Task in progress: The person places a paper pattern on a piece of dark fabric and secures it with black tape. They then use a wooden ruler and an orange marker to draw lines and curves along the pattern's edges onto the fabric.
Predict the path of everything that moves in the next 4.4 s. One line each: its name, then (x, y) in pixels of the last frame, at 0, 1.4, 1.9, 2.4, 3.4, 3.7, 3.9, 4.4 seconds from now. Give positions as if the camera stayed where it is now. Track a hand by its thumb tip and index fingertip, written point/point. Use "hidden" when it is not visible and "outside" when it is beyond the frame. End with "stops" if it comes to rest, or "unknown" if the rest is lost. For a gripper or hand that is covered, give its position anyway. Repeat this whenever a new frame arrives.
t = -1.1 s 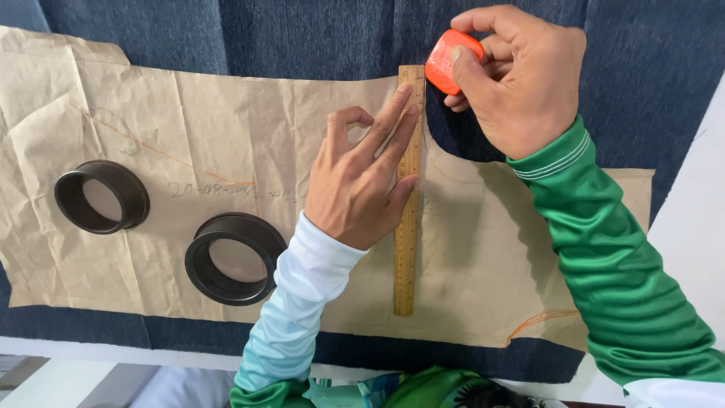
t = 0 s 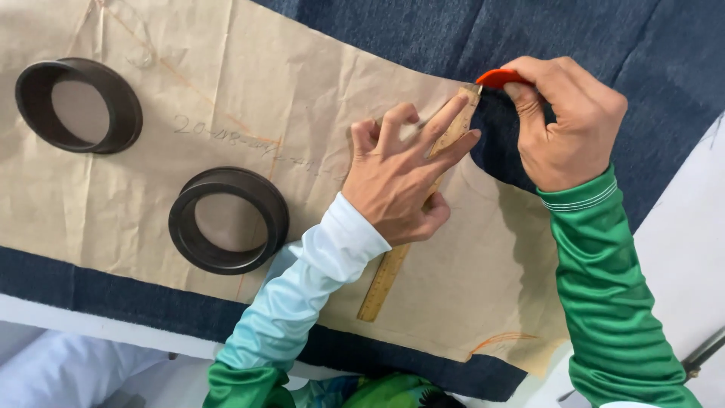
wooden ruler: (419, 204) (379, 241) (375, 242) (460, 314) outside outside outside outside
orange tailor's chalk marker: (502, 79) (417, 303) (412, 302) (442, 359) outside outside outside outside
right hand: (506, 68)/(499, 71) (387, 295)/(423, 289) (388, 279)/(410, 293) (433, 339)/(436, 365) outside outside outside outside

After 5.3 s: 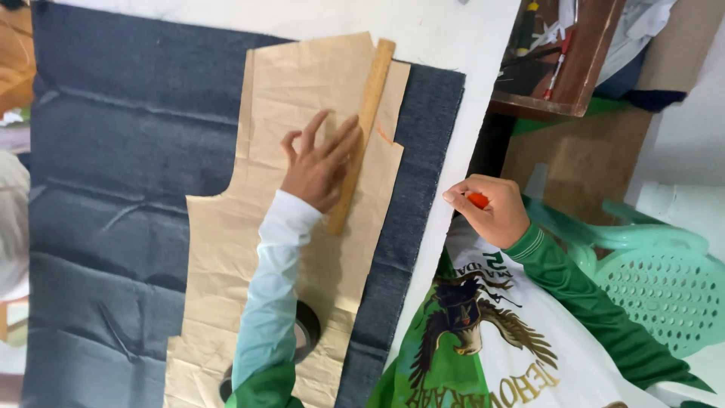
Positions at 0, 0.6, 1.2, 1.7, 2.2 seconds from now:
wooden ruler: (360, 137) (370, 94) (370, 94) (377, 87) (382, 107)
orange tailor's chalk marker: (477, 201) (425, 202) (424, 195) stops
left hand: (346, 164)/(363, 130) (367, 119)/(361, 84) (319, 97)/(310, 70) (329, 170)/(367, 131) (384, 186)/(384, 133)
right hand: (445, 190)/(448, 200) (394, 199)/(392, 176) (394, 187)/(394, 165) stops

